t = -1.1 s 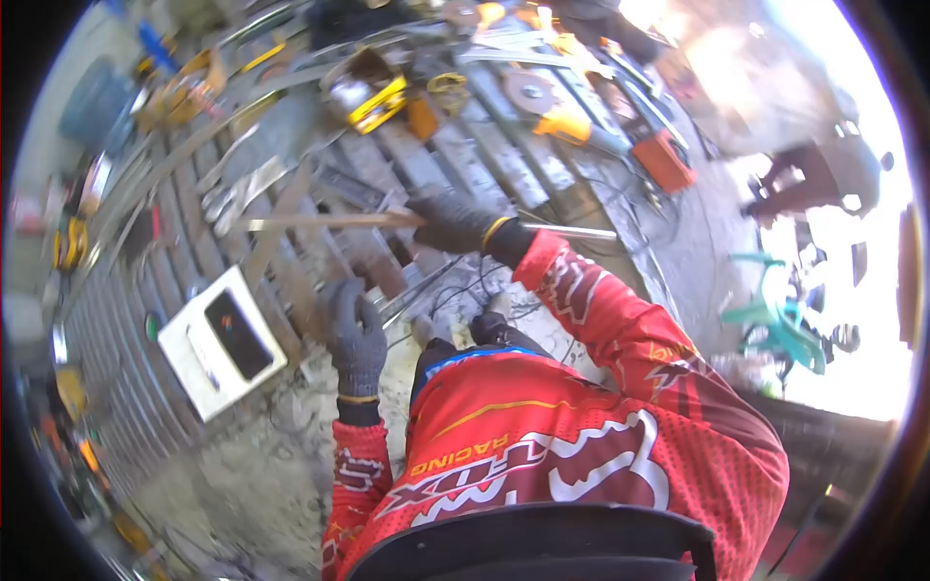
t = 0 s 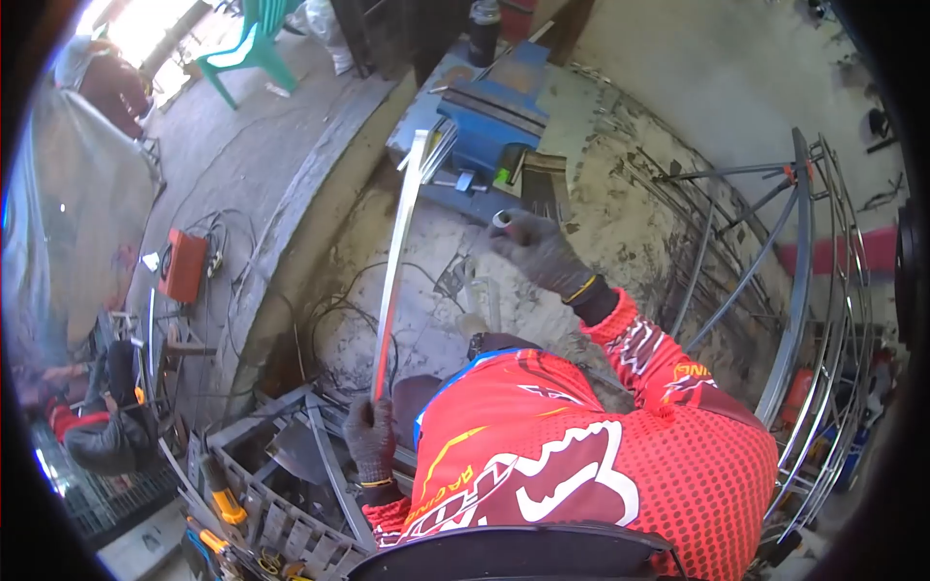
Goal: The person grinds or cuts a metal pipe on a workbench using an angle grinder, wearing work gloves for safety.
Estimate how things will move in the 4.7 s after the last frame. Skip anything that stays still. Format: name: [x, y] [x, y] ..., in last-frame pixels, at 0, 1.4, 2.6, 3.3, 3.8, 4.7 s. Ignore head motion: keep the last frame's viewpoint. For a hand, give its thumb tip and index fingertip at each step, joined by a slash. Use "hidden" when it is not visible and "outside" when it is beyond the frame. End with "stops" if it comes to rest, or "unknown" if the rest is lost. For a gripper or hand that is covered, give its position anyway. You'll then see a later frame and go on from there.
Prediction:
long silver metal tube: [397, 261] [481, 72] [466, 91] stops
short metal pipe piece: [503, 222] [492, 90] [492, 87] [447, 116] hidden hidden
left hand: [383, 403]/[380, 403] [446, 114]/[445, 111] [489, 83]/[495, 73] [444, 120]/[438, 120] [399, 127]/[398, 127] [379, 271]/[375, 275]
right hand: [490, 249]/[492, 239] [493, 93]/[501, 89] [490, 98]/[501, 85] [498, 93]/[503, 85] [498, 94]/[507, 87] [479, 101]/[485, 95]

